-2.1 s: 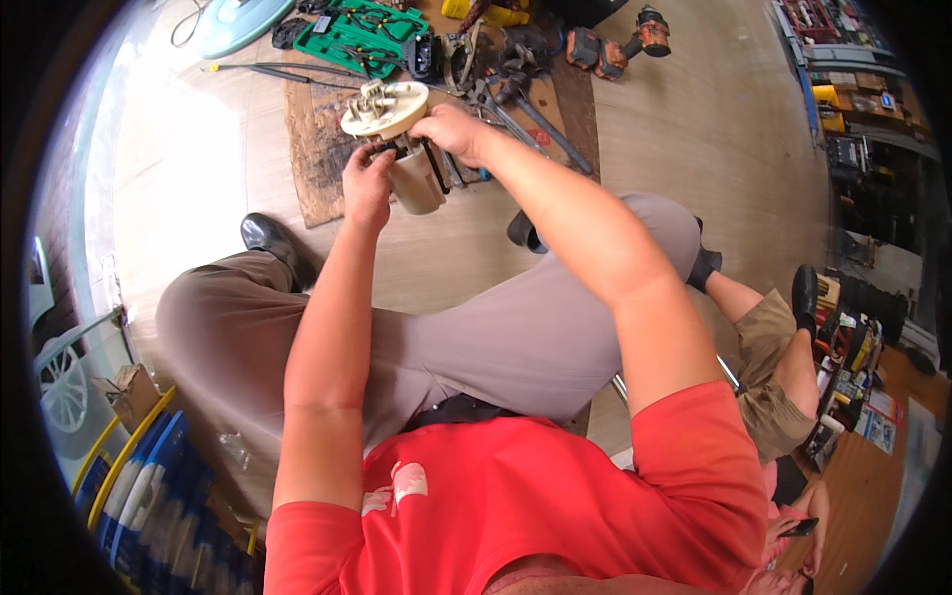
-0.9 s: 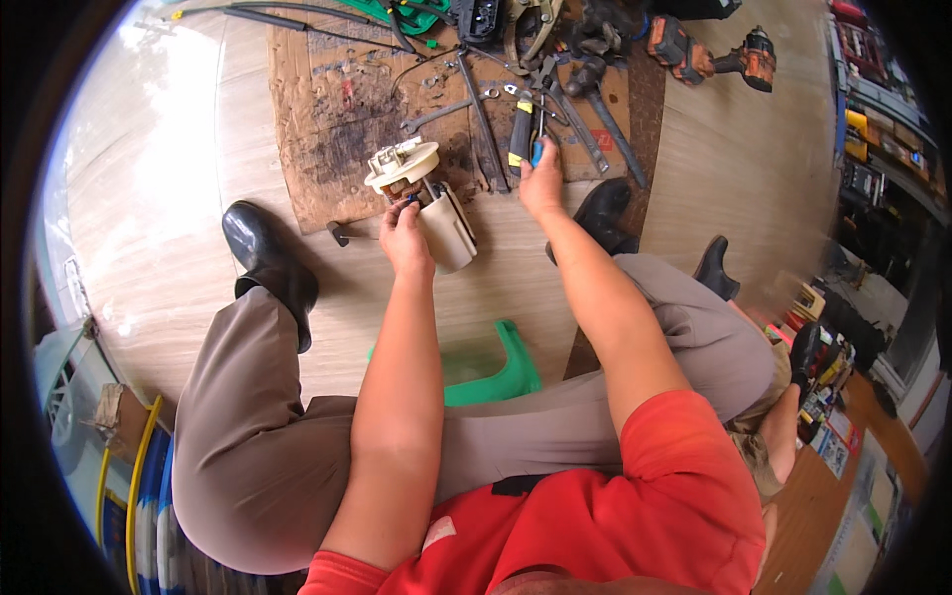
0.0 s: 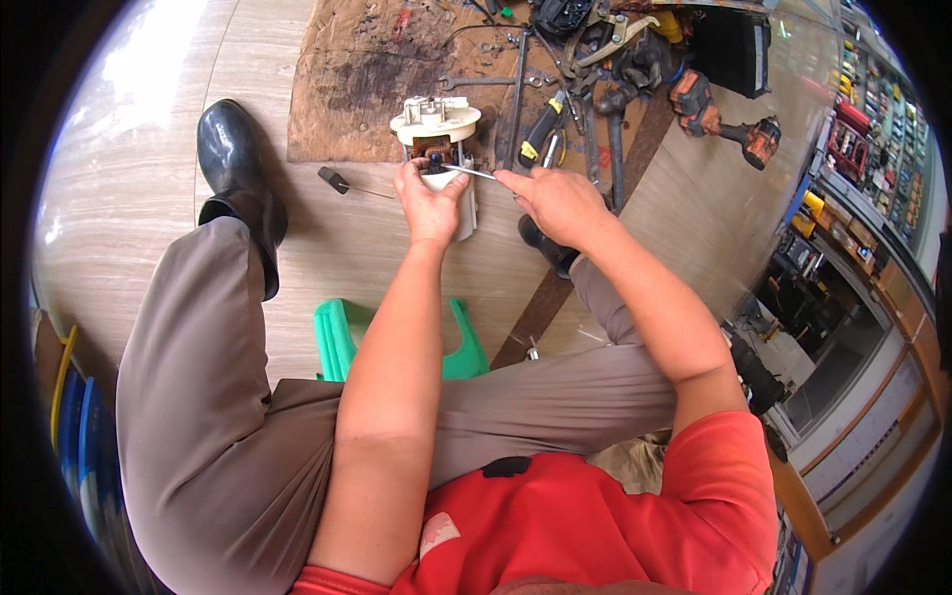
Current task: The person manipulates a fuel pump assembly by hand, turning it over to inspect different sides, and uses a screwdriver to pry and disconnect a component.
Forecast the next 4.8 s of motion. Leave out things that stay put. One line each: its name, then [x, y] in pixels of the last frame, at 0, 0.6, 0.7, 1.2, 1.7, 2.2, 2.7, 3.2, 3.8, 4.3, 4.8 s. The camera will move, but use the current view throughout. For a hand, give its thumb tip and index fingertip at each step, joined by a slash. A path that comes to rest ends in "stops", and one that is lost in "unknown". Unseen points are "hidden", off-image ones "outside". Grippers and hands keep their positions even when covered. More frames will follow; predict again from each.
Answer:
white fuel pump assembly: [439, 156] [439, 156] [441, 155] [440, 155] [441, 154] [441, 153] [441, 152] [442, 154] [445, 154] [446, 158] [493, 87]
blue-handled screwdriver: [488, 176] [484, 172] [486, 173] [481, 178] [469, 176] [492, 181] [477, 181] [472, 184] [477, 177] [484, 186] [565, 159]
left hand: [463, 176]/[426, 162] [464, 175]/[425, 158] [465, 175]/[426, 158] [465, 176]/[426, 156] [465, 175]/[430, 158] [468, 176]/[429, 160] [464, 178]/[427, 156] [467, 174]/[420, 155] [474, 179]/[426, 156] [475, 183]/[431, 160] [514, 135]/[463, 88]
right hand: [527, 197]/[505, 177] [519, 193]/[498, 174] [517, 196]/[498, 175] [506, 206]/[492, 178] [483, 214]/[479, 182] [512, 207]/[499, 181] [502, 211]/[489, 182] [496, 220]/[485, 188] [491, 209]/[487, 176] [507, 210]/[499, 183] [576, 202]/[581, 159]

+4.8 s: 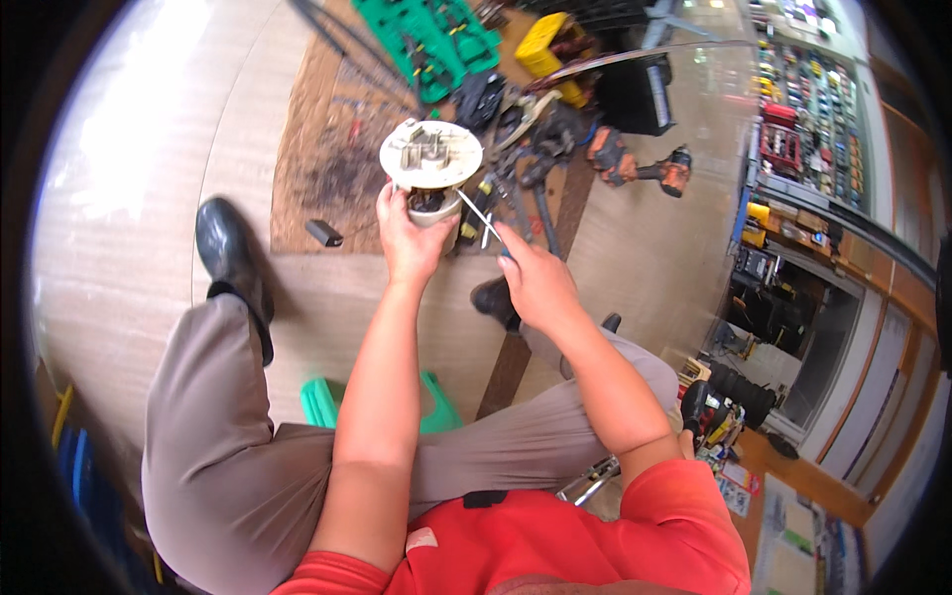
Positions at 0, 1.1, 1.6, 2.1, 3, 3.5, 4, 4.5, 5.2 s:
white fuel pump assembly: [431, 181] [693, 349] [648, 375] [633, 376] [612, 360] [624, 359] [616, 361] [602, 350] [600, 353]
blue-handled screwdriver: [492, 231] [706, 389] [695, 382] [682, 389] [674, 435] [712, 434] [700, 443] [695, 453] [693, 469]
left hand: [452, 219]/[409, 185] [678, 369]/[683, 330] [668, 348]/[658, 351] [643, 318]/[655, 335] [628, 302]/[656, 328] [636, 305]/[654, 327] [637, 310]/[643, 322] [616, 297]/[630, 309] [615, 303]/[630, 310]
right hand: [506, 263]/[505, 228] [700, 378]/[708, 336] [674, 376]/[690, 352] [663, 384]/[676, 358] [665, 464]/[695, 435] [704, 461]/[723, 455] [689, 466]/[701, 462] [680, 470]/[710, 463] [684, 484]/[701, 486]

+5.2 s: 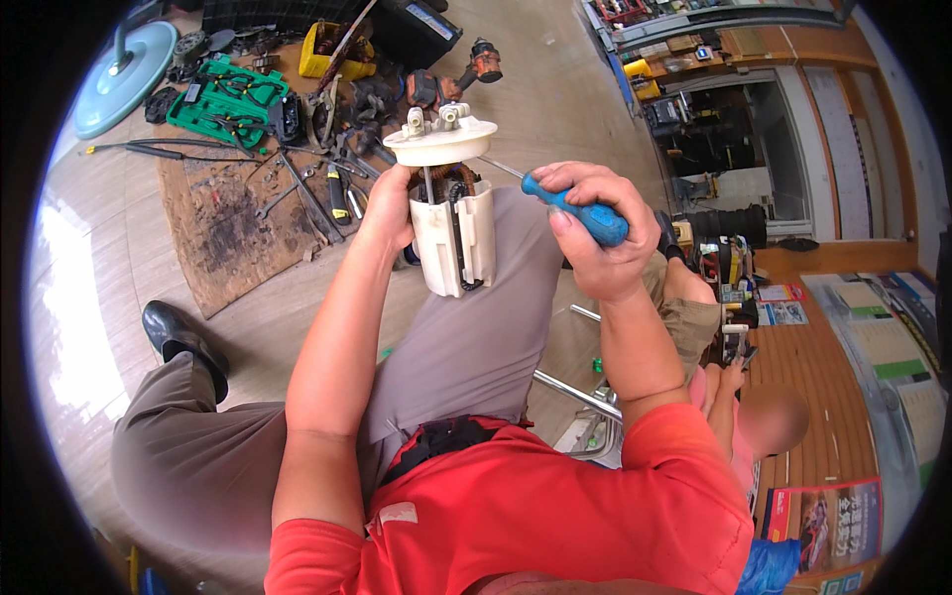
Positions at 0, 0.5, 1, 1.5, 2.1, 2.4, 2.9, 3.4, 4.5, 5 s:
white fuel pump assembly: [448, 202] [444, 204] [441, 213] [439, 218] [426, 210] [443, 206] [470, 204] [465, 209] [471, 209] [477, 212]
blue-handled screwdriver: [538, 186] [587, 199] [579, 213] [563, 218] [547, 181] [536, 153] [522, 151] [522, 162] [518, 156] [517, 174]
left hand: [418, 153]/[444, 153] [412, 162]/[438, 154] [414, 173]/[430, 153] [400, 197]/[430, 159] [398, 160]/[425, 147] [408, 156]/[441, 147] [416, 146]/[449, 139] [457, 165]/[443, 140] [463, 170]/[444, 139] [475, 171]/[438, 119]
right hand: [554, 213]/[571, 197] [599, 181]/[618, 173] [695, 218]/[643, 190] [724, 223]/[621, 207] [684, 150]/[610, 148] [687, 166]/[620, 143] [602, 172]/[565, 140] [548, 163]/[557, 163] [555, 141]/[548, 149] [557, 139]/[554, 150]

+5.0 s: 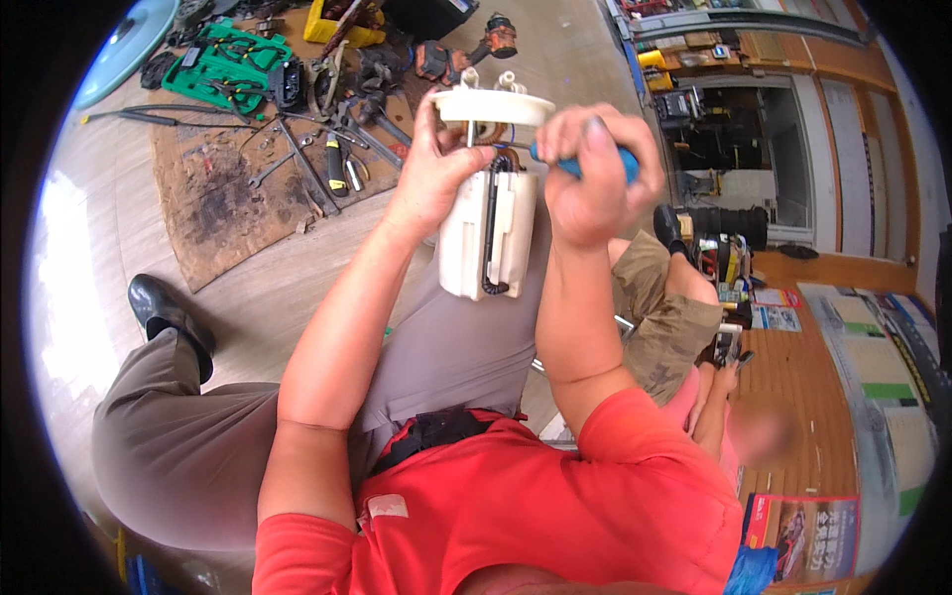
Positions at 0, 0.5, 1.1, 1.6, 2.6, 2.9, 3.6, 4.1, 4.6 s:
white fuel pump assembly: [486, 190] [463, 196] [451, 191] [466, 194] [516, 124] [517, 118] [437, 109] [385, 78] [382, 103]
blue-handled screwdriver: [541, 153] [595, 168] [599, 176] [662, 218] [555, 203] [571, 201] [524, 104] [469, 107] [494, 94]
left hand: [488, 146]/[451, 87] [443, 154]/[457, 100] [420, 154]/[457, 122] [443, 177]/[464, 125] [485, 165]/[452, 39] [422, 109]/[455, 37] [426, 108]/[405, 72] [359, 112]/[331, 66] [399, 208]/[325, 118]
right hand: [591, 119]/[585, 131] [714, 202]/[672, 190] [722, 190]/[691, 191] [717, 222]/[703, 205] [501, 233]/[538, 137] [515, 228]/[553, 121] [482, 97]/[494, 38] [429, 104]/[422, 13] [472, 137]/[434, 20]

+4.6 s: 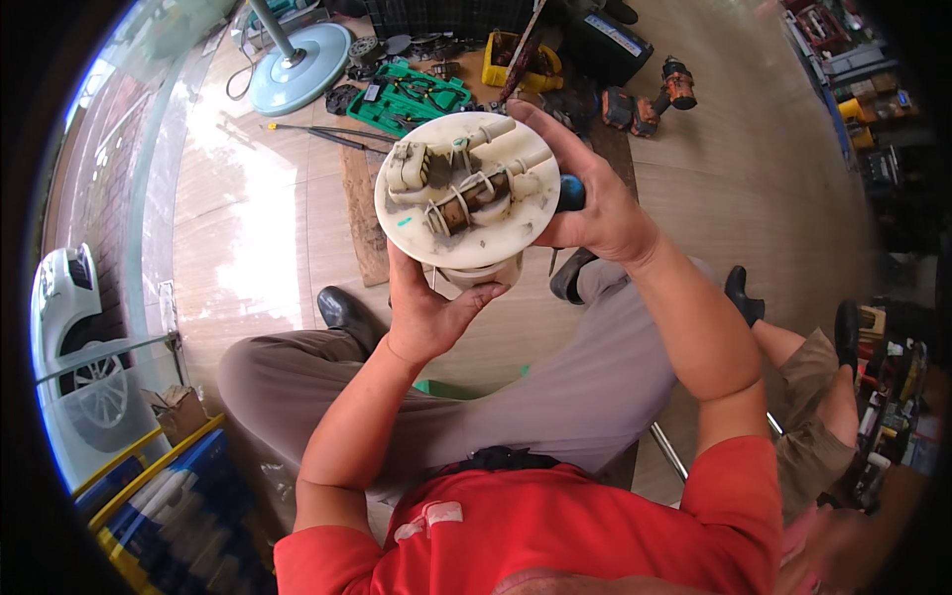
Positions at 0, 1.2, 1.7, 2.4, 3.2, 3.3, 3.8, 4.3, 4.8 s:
white fuel pump assembly: [467, 201] [468, 216] [457, 217] [463, 209] [432, 215] [426, 213] [448, 214] [471, 207] [422, 208]
left hand: [498, 288]/[429, 207] [498, 287]/[437, 201] [493, 289]/[455, 214] [449, 249]/[442, 231] [437, 231]/[432, 213] [432, 230]/[429, 215] [466, 273]/[462, 245] [484, 279]/[444, 229] [480, 273]/[450, 229]
right hand: [527, 245]/[512, 113] [481, 225]/[505, 123] [470, 214]/[473, 181] [474, 206]/[478, 182] [448, 216]/[449, 185] [445, 218]/[448, 188] [471, 221]/[470, 179] [485, 230]/[489, 176] [453, 215]/[455, 185]

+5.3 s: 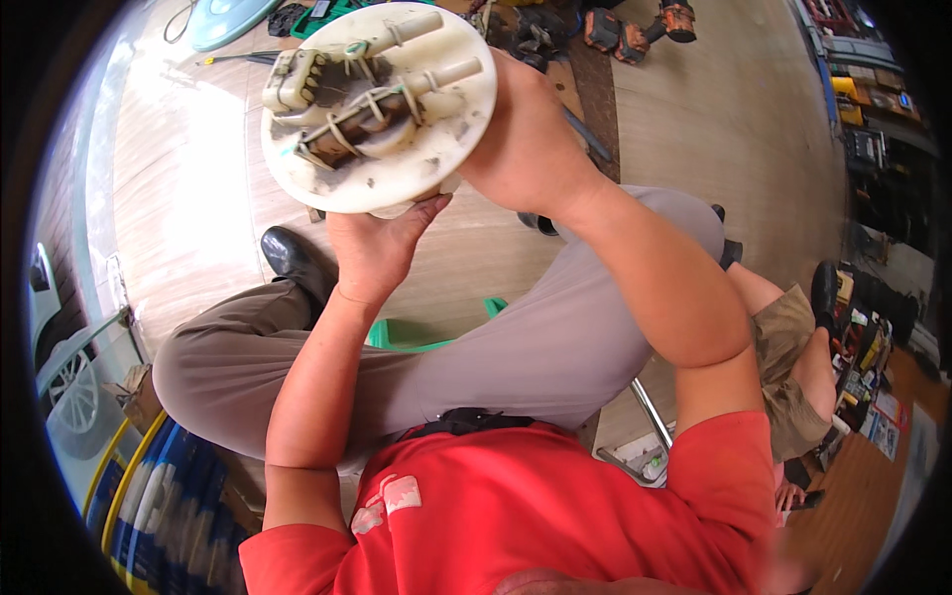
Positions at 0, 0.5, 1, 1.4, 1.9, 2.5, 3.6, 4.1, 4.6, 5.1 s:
white fuel pump assembly: [379, 110] [400, 99] [406, 105] [415, 103] [444, 77] [464, 98] [430, 183] [426, 188] [340, 199] [303, 208]
blue-handled screwdriver: hidden hidden hidden hidden [521, 149] [552, 158] [532, 161] [640, 63] [506, 64] [428, 103]
left hand: [444, 202]/[398, 149] [425, 187]/[406, 158] [441, 198]/[371, 138] [446, 200]/[361, 132] [415, 188]/[339, 136] [361, 171]/[348, 151] [347, 161]/[419, 150] [331, 167]/[423, 151] [246, 193]/[354, 145] [228, 209]/[328, 156]
right hand: [408, 123]/[413, 78] [423, 138]/[423, 78] [430, 126]/[423, 77] [441, 119]/[434, 76] [466, 88]/[467, 50] [505, 82]/[496, 42] [476, 90]/[479, 99] [773, 52]/[749, 38] [589, 90]/[590, 53] [488, 150]/[470, 99]

